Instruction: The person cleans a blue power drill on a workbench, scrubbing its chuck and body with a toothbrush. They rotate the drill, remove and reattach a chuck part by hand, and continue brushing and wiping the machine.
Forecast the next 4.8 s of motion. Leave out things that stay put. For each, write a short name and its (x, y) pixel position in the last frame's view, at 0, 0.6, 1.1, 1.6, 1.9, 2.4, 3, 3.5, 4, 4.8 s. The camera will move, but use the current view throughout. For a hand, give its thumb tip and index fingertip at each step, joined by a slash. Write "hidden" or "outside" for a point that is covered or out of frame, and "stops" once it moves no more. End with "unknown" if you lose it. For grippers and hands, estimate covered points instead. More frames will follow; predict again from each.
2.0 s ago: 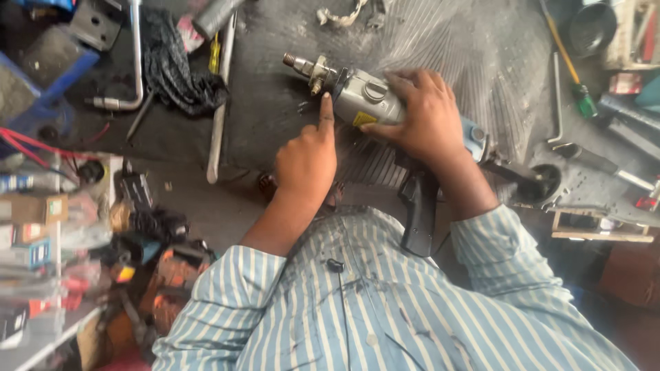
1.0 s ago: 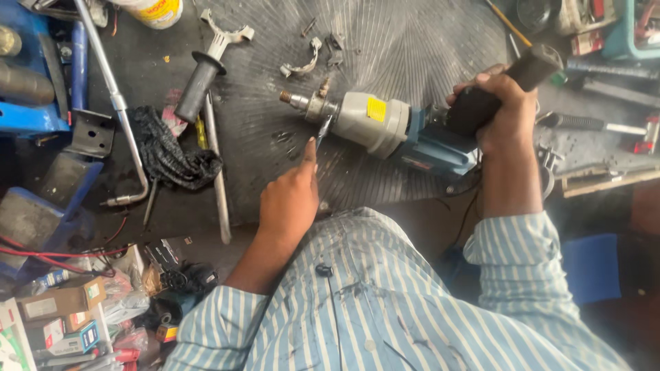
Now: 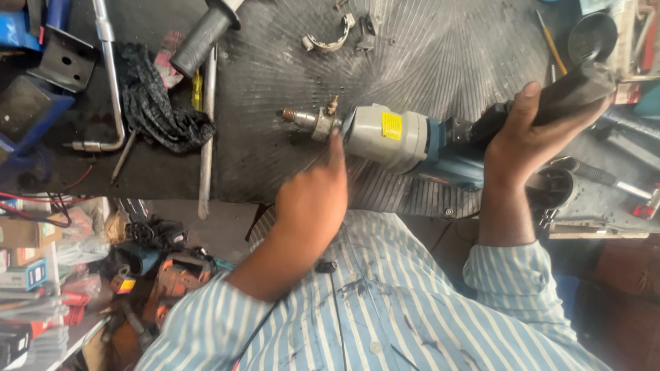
dark blue toothbrush: (345, 129) (347, 130) (343, 137) (346, 128) (345, 132) (336, 129) (321, 122) (324, 126) (334, 117) (320, 114)
left hand: (331, 182)/(328, 132) (326, 184)/(328, 135) (326, 186)/(330, 138) (325, 174)/(331, 127) (324, 176)/(330, 128) (307, 178)/(319, 128) (289, 171)/(306, 122) (296, 165)/(312, 119) (295, 156)/(316, 114) (311, 160)/(303, 115)
right hand: (532, 92)/(618, 87) (484, 113)/(575, 112) (480, 117)/(573, 117) (481, 100)/(566, 95) (480, 90)/(564, 87) (482, 96)/(566, 89) (481, 113)/(563, 105) (473, 124)/(549, 124) (473, 129)/(546, 124) (473, 132)/(541, 124)

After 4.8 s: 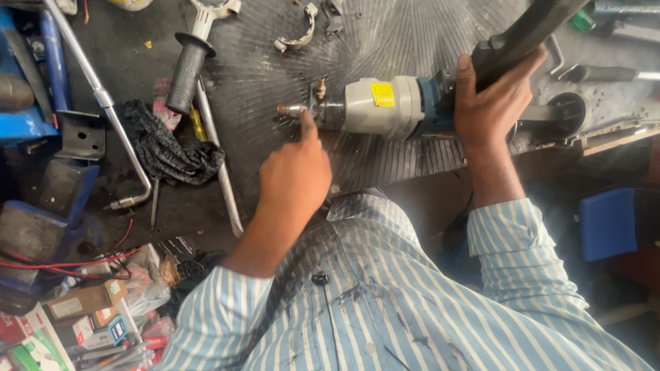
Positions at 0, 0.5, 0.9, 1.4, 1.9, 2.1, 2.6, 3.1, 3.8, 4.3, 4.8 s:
dark blue toothbrush: (311, 105) (313, 107) (338, 123) (340, 119) (330, 125) (334, 119) (335, 118) (334, 109) (321, 121) (313, 114) (316, 129)
left hand: (318, 151)/(297, 112) (323, 160)/(303, 111) (338, 170)/(326, 122) (335, 176)/(324, 123) (329, 176)/(317, 131) (330, 160)/(321, 117) (335, 144)/(329, 151) (332, 140)/(323, 152) (320, 147)/(308, 157) stops
right hand: (465, 72)/(533, 40) (466, 70)/(539, 38) (465, 65)/(547, 40) (459, 37)/(543, 4) (442, 34)/(497, 5) (421, 72)/(481, 18) (410, 57)/(456, 6) (411, 56)/(447, 9) stops

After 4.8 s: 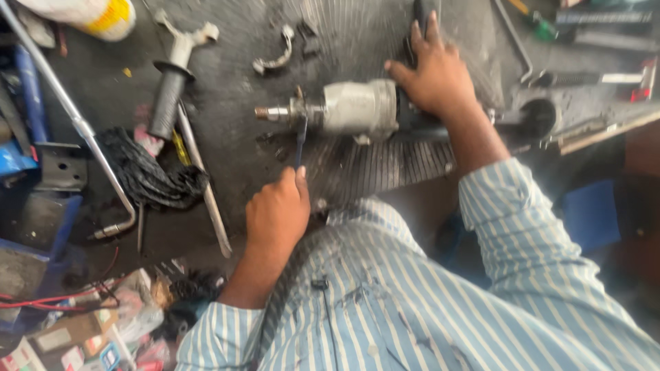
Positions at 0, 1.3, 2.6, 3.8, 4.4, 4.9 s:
blue and grey power drill: (396, 108) (400, 109) (398, 110) (382, 116) (399, 101) (392, 97)
dark blue toothbrush: (300, 146) (306, 137) (294, 128) (276, 142) (303, 132) (302, 132)
left hand: (302, 164)/(293, 177) (305, 159)/(296, 170) (298, 157)/(288, 172) (284, 165)/(277, 174) (311, 163)/(304, 174) (318, 155)/(313, 170)
right hand: (389, 70)/(417, 23) (392, 67)/(417, 20) (392, 68)/(418, 24) (384, 67)/(415, 32) (387, 60)/(418, 18) (389, 53)/outside

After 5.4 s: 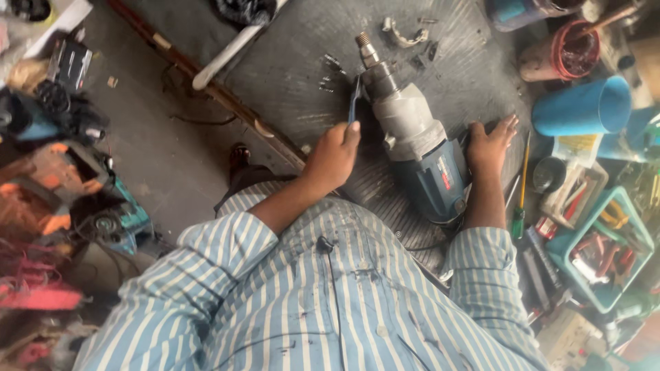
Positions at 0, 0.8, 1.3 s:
left hand: (356, 123)/(356, 144) (373, 122)/(370, 139) (369, 128)/(359, 134)

